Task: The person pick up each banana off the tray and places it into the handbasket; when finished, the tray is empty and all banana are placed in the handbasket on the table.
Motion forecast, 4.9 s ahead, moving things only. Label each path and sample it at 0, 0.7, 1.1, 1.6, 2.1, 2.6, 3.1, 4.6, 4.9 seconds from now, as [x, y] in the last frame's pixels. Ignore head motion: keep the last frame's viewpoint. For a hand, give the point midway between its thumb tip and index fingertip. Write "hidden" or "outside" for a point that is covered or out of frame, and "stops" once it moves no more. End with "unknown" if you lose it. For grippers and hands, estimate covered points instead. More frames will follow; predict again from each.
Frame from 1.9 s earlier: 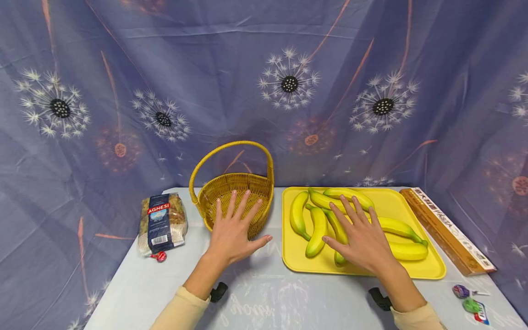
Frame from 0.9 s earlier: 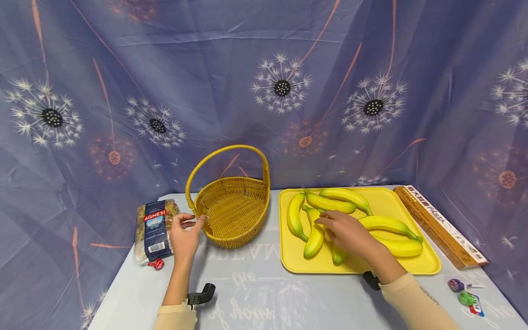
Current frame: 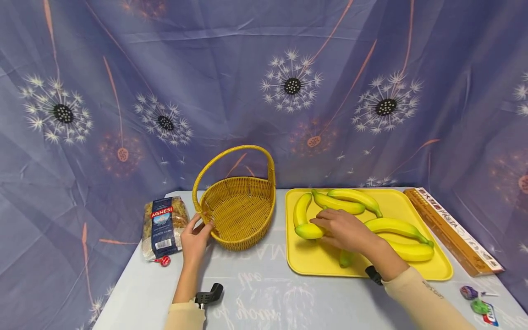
yellow banana: [314, 231] [270, 207] [243, 198] [240, 212] [229, 224] [222, 218] [216, 202] stops
yellow banana: [300, 211] [300, 211] [300, 211] [300, 211] [300, 211] [300, 211] [300, 211] [298, 218] [300, 223]
right hand: [317, 233] [274, 210] [247, 201] [233, 197] [232, 204] [234, 212] [231, 201] [306, 217] [303, 216]

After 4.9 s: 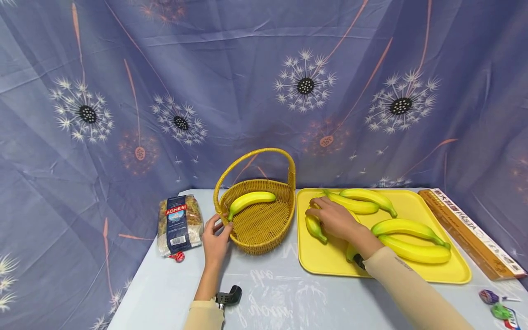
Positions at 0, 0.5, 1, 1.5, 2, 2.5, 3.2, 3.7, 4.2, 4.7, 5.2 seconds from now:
yellow banana: [313, 222] [306, 225] [291, 206] [256, 198] [242, 204] [237, 205] [247, 209] stops
yellow banana: [351, 251] [351, 251] [351, 251] [351, 251] [351, 251] [351, 251] [351, 251] [352, 240] [350, 236] [341, 236] [305, 206]
right hand: [314, 216] [311, 219] [302, 206] [264, 197] [249, 202] [247, 204] [267, 197] [333, 213] [345, 224] [337, 225] [300, 205]

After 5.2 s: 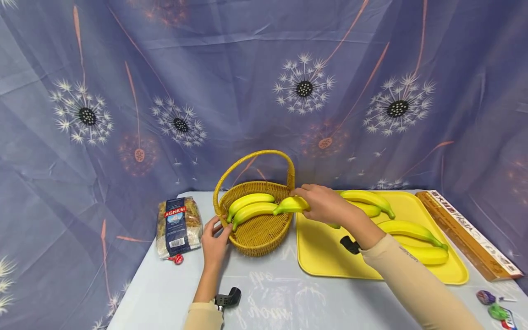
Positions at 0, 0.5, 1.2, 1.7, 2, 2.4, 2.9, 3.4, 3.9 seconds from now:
yellow banana: [305, 206] [262, 205] [249, 220] [250, 221] [260, 217] stops
yellow banana: [365, 210] [365, 210] [365, 210] [365, 210] [365, 210] [365, 210] [341, 206] [288, 200] [258, 205]
right hand: [299, 206] [261, 202] [248, 220] [249, 217] [255, 212] [320, 195] [337, 205] [289, 203] [253, 208]

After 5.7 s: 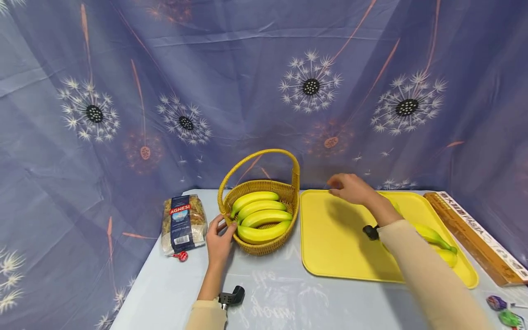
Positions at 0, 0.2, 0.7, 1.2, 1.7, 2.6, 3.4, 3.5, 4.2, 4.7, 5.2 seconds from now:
yellow banana: hidden [367, 196] [372, 199] [358, 214] [329, 211] [246, 211] [241, 209] [242, 209] [236, 210] stops
left hand: [232, 220] [232, 220] [230, 221] [230, 221] [230, 221] [227, 225] [235, 232] stops
right hand: [331, 190] [359, 190] [350, 207] [358, 202] [328, 202] [244, 206] [240, 209] [239, 209] [235, 209] [282, 203] [386, 223]

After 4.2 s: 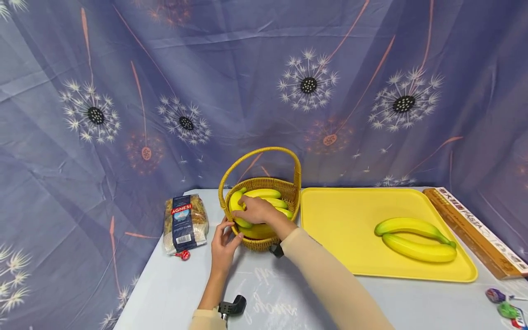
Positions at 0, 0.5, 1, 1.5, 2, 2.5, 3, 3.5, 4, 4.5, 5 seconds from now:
yellow banana: [413, 225] [413, 225] [413, 225] [403, 227] [400, 221] [367, 209] [322, 206] [280, 201] [260, 203] [252, 205] [253, 207]
right hand: [236, 207] [281, 200] [384, 219] [394, 221] [399, 221] [368, 208] [320, 204] [278, 198] [256, 198] [249, 201] [264, 196]

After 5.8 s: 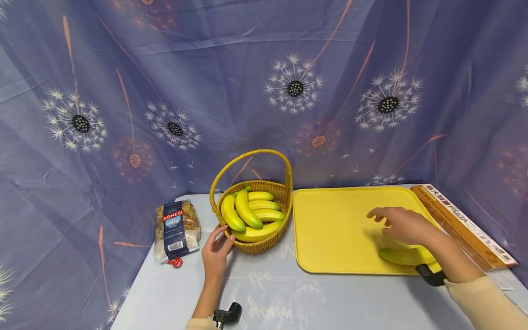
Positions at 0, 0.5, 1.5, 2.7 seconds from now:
yellow banana: [408, 257] [410, 256] [350, 233] hidden
right hand: [376, 229] [420, 256] [350, 229] unknown

